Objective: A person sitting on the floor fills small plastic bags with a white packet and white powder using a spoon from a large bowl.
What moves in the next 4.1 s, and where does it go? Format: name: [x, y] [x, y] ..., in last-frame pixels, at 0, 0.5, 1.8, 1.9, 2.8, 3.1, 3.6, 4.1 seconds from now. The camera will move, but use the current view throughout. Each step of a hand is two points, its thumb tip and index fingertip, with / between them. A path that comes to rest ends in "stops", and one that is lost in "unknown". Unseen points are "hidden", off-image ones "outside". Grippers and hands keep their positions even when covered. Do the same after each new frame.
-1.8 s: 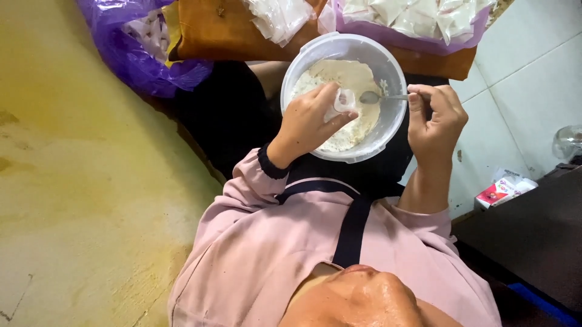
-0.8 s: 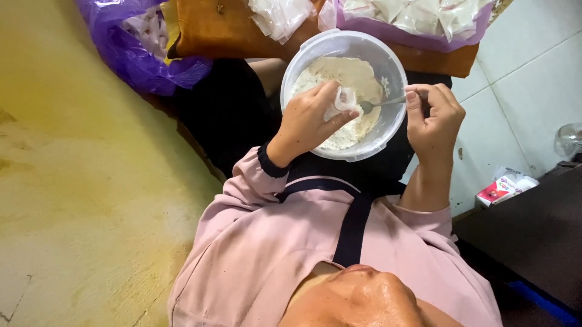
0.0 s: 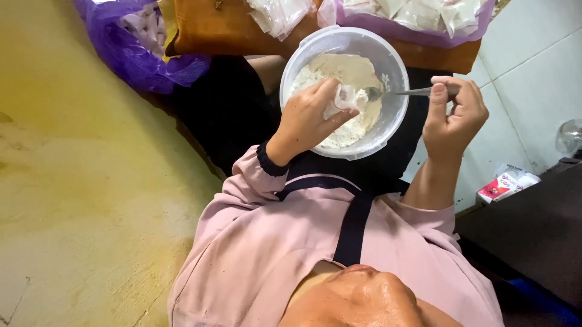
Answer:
long metal spoon: [407, 93] [426, 84] [393, 110] [384, 114] [426, 91] [376, 89] [371, 89] [371, 90]
right hand: [438, 83]/[432, 83] [474, 80]/[467, 79] [422, 113]/[421, 112] [406, 121]/[409, 123] [479, 109]/[471, 108] [393, 89]/[387, 87] [381, 82]/[376, 83] [380, 82]/[376, 82]

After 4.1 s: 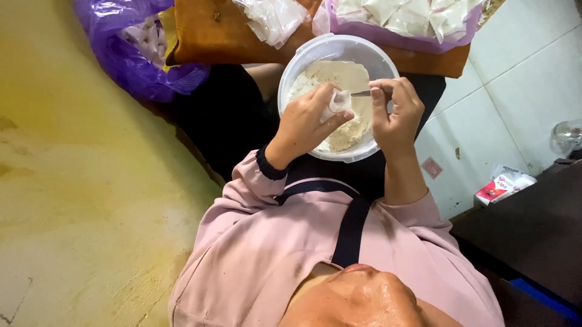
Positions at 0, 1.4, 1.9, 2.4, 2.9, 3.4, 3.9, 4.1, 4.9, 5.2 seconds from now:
long metal spoon: [365, 94] [365, 94] [364, 94] [364, 93] [364, 92] [364, 92] [387, 87] [391, 95] [368, 103] [365, 106]
small clear plastic bag: [338, 104] [336, 101] [337, 103] [336, 102] [335, 100] [335, 102] [316, 101] [310, 102] stops
left hand: [350, 116]/[338, 91] [346, 109]/[338, 94] [350, 113]/[338, 93] [349, 114]/[337, 91] [346, 109]/[338, 88] [349, 112]/[338, 89] [334, 110]/[321, 86] [330, 109]/[318, 90] [333, 113]/[317, 91] [334, 114]/[318, 91]
right hand: [374, 86]/[370, 86] [375, 86]/[369, 87] [374, 87]/[369, 89] [373, 86]/[368, 88] [374, 86]/[369, 86] [373, 85]/[368, 86] [414, 89]/[408, 87] [406, 89]/[404, 85] [380, 90]/[379, 87] [383, 92]/[382, 89]

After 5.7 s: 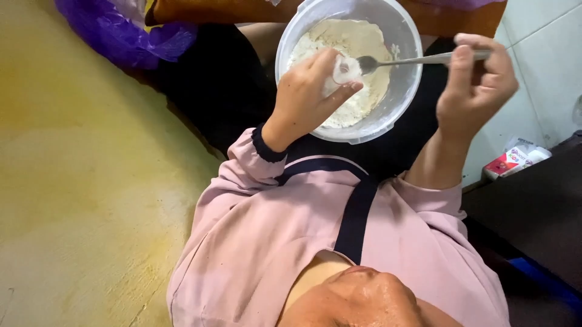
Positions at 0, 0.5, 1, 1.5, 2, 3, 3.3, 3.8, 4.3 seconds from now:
long metal spoon: [416, 61] [440, 66] [404, 93] [396, 61] [378, 61] [370, 71] [372, 70] [402, 62] [458, 53]
left hand: [360, 83]/[337, 63] [359, 90]/[336, 74] [360, 89]/[340, 68] [349, 77]/[345, 53] [356, 88]/[341, 51] [362, 90]/[343, 55] [362, 91]/[344, 55] [364, 91]/[343, 56] [359, 87]/[344, 55]
right hand: [463, 46]/[458, 39] [515, 61]/[505, 52] [440, 107]/[440, 110] [423, 62]/[422, 61] [395, 57]/[388, 53] [378, 58]/[376, 57] [386, 56]/[381, 57] [438, 54]/[428, 50] [537, 49]/[524, 45]

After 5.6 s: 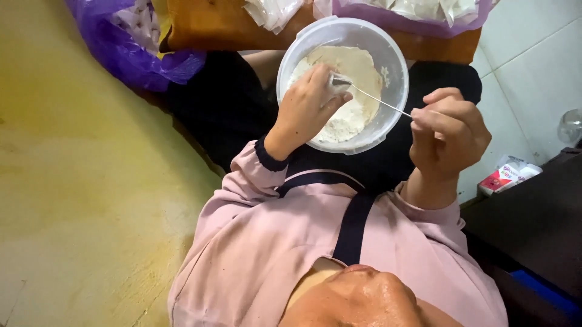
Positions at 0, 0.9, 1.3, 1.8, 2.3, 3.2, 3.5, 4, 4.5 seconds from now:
long metal spoon: [382, 102] [369, 80] [368, 79] [367, 79] [367, 79] [355, 88] [357, 87] [411, 69] [434, 74]
small clear plastic bag: [337, 86] [332, 80] [334, 82] [325, 81] [321, 86] [321, 86] [322, 85] [323, 83] [341, 86]
left hand: [349, 96]/[334, 71] [349, 90]/[330, 55] [345, 89]/[342, 68] [337, 90]/[329, 69] [343, 97]/[326, 72] [343, 102]/[327, 69] [344, 100]/[327, 69] [342, 96]/[325, 66] [351, 100]/[334, 74]
right hand: [416, 112]/[418, 118] [380, 78]/[376, 74] [379, 75]/[376, 76] [380, 76]/[376, 75] [376, 76]/[372, 74] [364, 77]/[364, 74] [371, 76]/[369, 74] [462, 65]/[455, 61] [501, 71]/[490, 75]

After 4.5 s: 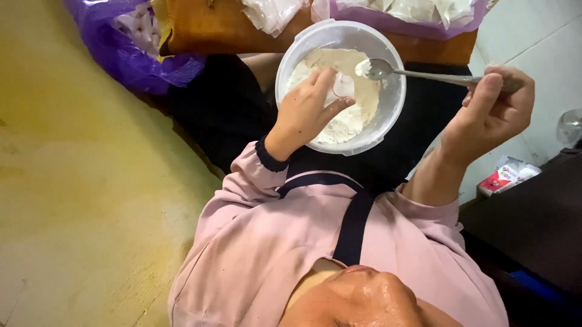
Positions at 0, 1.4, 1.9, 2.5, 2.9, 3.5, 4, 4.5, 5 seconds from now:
long metal spoon: [431, 76] [362, 76] [366, 77] [368, 78] [366, 79] [358, 88] [387, 75] [414, 75] [375, 101]
small clear plastic bag: [340, 88] [323, 84] [312, 89] [302, 85] [310, 89] [310, 90] [313, 90] [325, 91] [324, 88]
left hand: [350, 102]/[333, 77] [344, 94]/[328, 71] [330, 99]/[315, 74] [319, 96]/[306, 69] [327, 102]/[312, 76] [328, 102]/[313, 76] [332, 102]/[317, 77] [338, 102]/[319, 81] [337, 98]/[319, 78]
right hand: [496, 74]/[486, 77] [373, 70]/[368, 71] [378, 71]/[371, 72] [381, 72]/[376, 72] [371, 71]/[368, 71] [370, 73]/[366, 76] [425, 68]/[420, 63] [473, 68]/[466, 67] [407, 108]/[409, 115]

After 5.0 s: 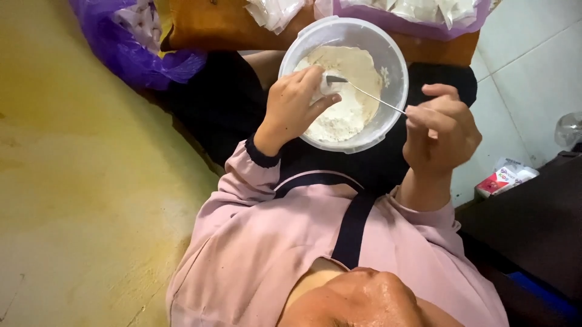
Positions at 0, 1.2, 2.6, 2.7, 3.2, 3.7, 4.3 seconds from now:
long metal spoon: [377, 99] [372, 74] [370, 76] [370, 75] [363, 83] stops
right hand: [410, 107]/[412, 114] [387, 65]/[380, 66] [381, 66]/[376, 67] [381, 66]/[375, 68] [372, 69]/[369, 71] [375, 69]/[370, 71] [383, 68]/[375, 72]

